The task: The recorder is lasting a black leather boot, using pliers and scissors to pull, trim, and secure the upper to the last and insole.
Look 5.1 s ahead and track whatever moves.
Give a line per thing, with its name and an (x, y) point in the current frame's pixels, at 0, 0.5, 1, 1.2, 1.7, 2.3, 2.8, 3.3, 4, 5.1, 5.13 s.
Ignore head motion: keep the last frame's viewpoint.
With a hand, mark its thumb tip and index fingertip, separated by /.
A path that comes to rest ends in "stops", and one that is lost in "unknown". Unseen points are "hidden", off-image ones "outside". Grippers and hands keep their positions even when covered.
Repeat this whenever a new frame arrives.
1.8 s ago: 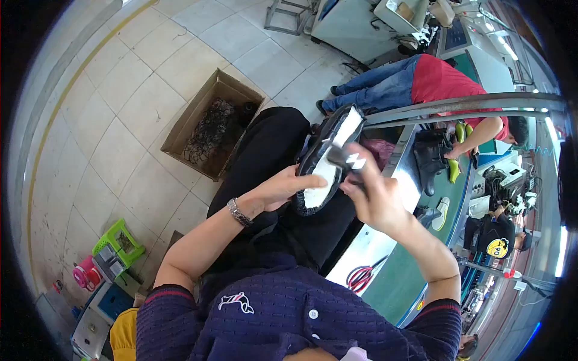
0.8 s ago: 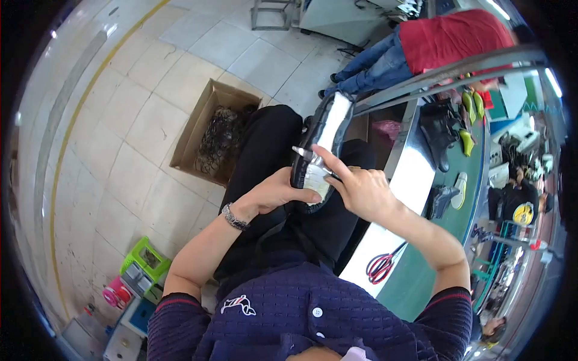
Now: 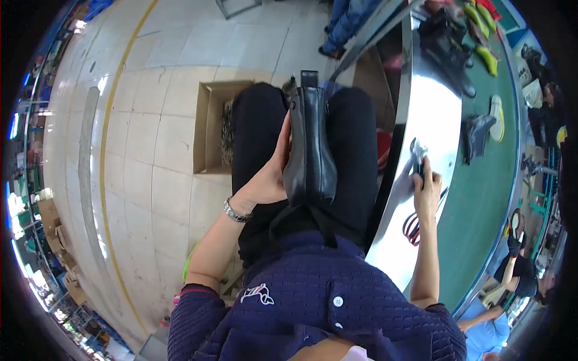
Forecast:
black leather ankle boot: (309, 144) (310, 169) (331, 153) (313, 157) (336, 146) (483, 239) (469, 224) (468, 231) stops
black leather ankle boot: (476, 135) (476, 135) (476, 135) (476, 135) (476, 135) (476, 135) (476, 135) (481, 136) (418, 166) (334, 131) (334, 133)
left hand: (311, 197)/(287, 120) (308, 210)/(287, 138) (290, 155)/(261, 74) (292, 149)/(291, 86) (332, 108)/(321, 72) unknown
right hand: (418, 176)/(426, 158) (365, 181)/(361, 160) (342, 233)/(341, 209) (325, 232)/(336, 176) (334, 220)/(363, 166) (488, 251)/(485, 248) (476, 216)/(484, 218) (468, 159)/(472, 162) (464, 121)/(463, 114) (350, 141)/(357, 129) (354, 141)/(356, 133)

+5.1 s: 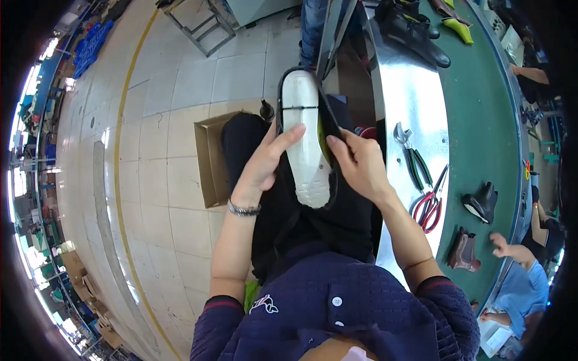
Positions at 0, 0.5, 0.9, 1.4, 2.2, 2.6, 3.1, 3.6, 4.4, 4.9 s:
black leather ankle boot: (307, 138) (307, 142) (298, 134) (315, 164) (323, 159) (291, 162) (294, 175) (296, 175) (296, 179) (292, 177)
green-handled lasting pliers: (411, 153) (411, 153) (411, 153) (411, 153) (411, 153) (411, 153) (411, 153) (411, 150) (338, 198) (340, 191)
left hand: (301, 125)/(298, 110) (296, 133)/(276, 152) (251, 144)/(274, 139) (319, 173)/(305, 140) (328, 173)/(325, 146) (288, 183)/(277, 138) (302, 150)/(297, 136) (303, 151)/(301, 143) (300, 153)/(303, 149) (283, 144)/(294, 144)
right hand: (329, 141)/(333, 133) (330, 140)/(331, 141) (327, 148)/(323, 135) (357, 158)/(345, 149) (348, 181)/(359, 171) (299, 219)/(315, 160) (366, 175)/(377, 150) (410, 162)/(406, 151) (327, 198)/(342, 212) (327, 184)/(336, 202)

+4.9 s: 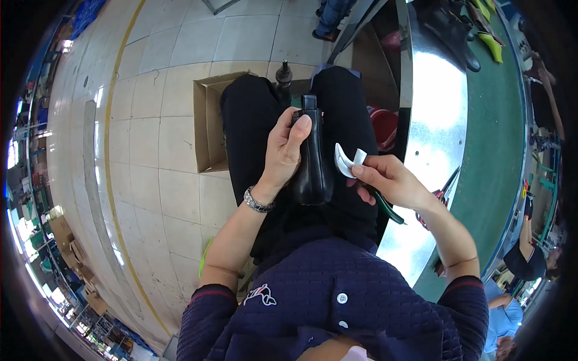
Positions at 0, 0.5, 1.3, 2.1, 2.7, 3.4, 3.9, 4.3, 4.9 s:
black leather ankle boot: (312, 155) (314, 161) (313, 155) (311, 162) (307, 175) (313, 167) (313, 160) (308, 155) (299, 162)
green-handled lasting pliers: (363, 179) (351, 182) (421, 147) (426, 160) stops
left hand: (305, 116)/(315, 117) (303, 120)/(312, 124) (304, 122)/(310, 118) (304, 135)/(303, 112) (317, 211)/(300, 177) (338, 203)/(299, 154) (317, 203)/(300, 152) (315, 196)/(298, 149) (306, 193)/(288, 153)
right hand: (350, 169)/(354, 189) (333, 182)/(364, 197) (411, 143)/(417, 125) (303, 122)/(302, 119) (293, 136)/(296, 142) (301, 122)/(304, 129) (307, 129)/(310, 129) (286, 117)/(301, 110) (293, 123)/(295, 117)

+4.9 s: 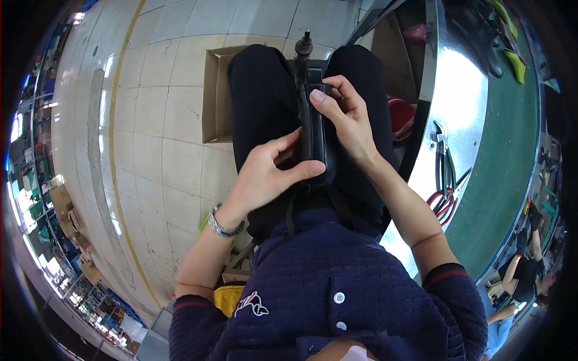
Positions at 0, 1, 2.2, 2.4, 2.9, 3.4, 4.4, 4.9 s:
left hand: (320, 169)/(305, 125) (335, 178)/(311, 123) (322, 113)/(325, 95) (314, 98)/(323, 94) (322, 153)/(307, 93) (330, 171)/(299, 106) (324, 177)/(311, 157) (334, 188)/(306, 117)
right hand: (316, 93)/(317, 88) (339, 88)/(324, 82) (366, 101)/(351, 86) (354, 136)/(340, 122) (333, 185)/(341, 131) (333, 188)/(338, 131) (332, 179)/(335, 135) (336, 177)/(339, 129)

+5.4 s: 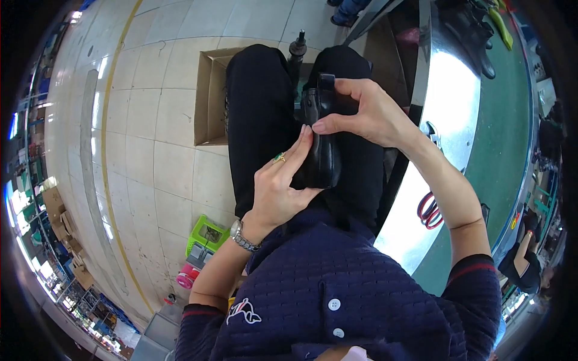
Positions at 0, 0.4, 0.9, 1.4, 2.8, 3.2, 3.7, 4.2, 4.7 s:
black leather ankle boot: (321, 137) (319, 133) (305, 109) (314, 79) (309, 65) (309, 66) (310, 74) (310, 77) (315, 80)
green-handled lasting pliers: (433, 138) (433, 138) (433, 138) (433, 138) (343, 44) (343, 52) (346, 40) outside (319, 14)
left hand: (322, 180)/(310, 128) (323, 175)/(307, 126) (314, 157)/(289, 110) (315, 14)/(289, 30) (295, 26)/(305, 16) (296, 30)/(304, 17) (300, 21)/(301, 20) stops
right hand: (317, 127)/(326, 103) (303, 106)/(321, 84) (346, 106)/(328, 97) (313, 112)/(334, 70) (346, 45)/(340, 36) (347, 68)/(341, 35) (361, 59)/(345, 24) (339, 14)/outside (337, 41)/outside

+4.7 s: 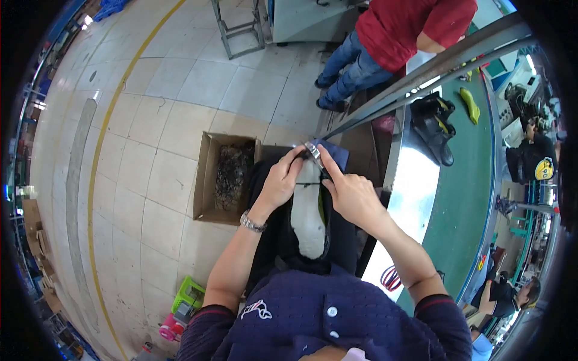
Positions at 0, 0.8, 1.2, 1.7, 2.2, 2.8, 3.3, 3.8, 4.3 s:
black leather ankle boot: (310, 206) (310, 205) (320, 218) (313, 230) (312, 238) (307, 237) (313, 239) (310, 232) (310, 224)
green-handled lasting pliers: (322, 168) (359, 168) (356, 230) (347, 245) (343, 263) (335, 259) (342, 263) (340, 261) (355, 249)
left hand: (301, 157)/(304, 147) (315, 214)/(304, 181) (310, 262)/(301, 196) (325, 208)/(319, 199) (320, 215)/(321, 209) (317, 214)/(315, 205) (315, 216)/(315, 207) (311, 205)/(310, 210) (309, 200)/(309, 201)
right hand: (330, 184)/(325, 147) (336, 190)/(338, 148) (316, 257)/(334, 220) (332, 263)/(345, 227) (336, 258)/(333, 267) (326, 258)/(347, 264) (329, 249)/(341, 271) (331, 242)/(337, 267) (350, 237)/(349, 251)

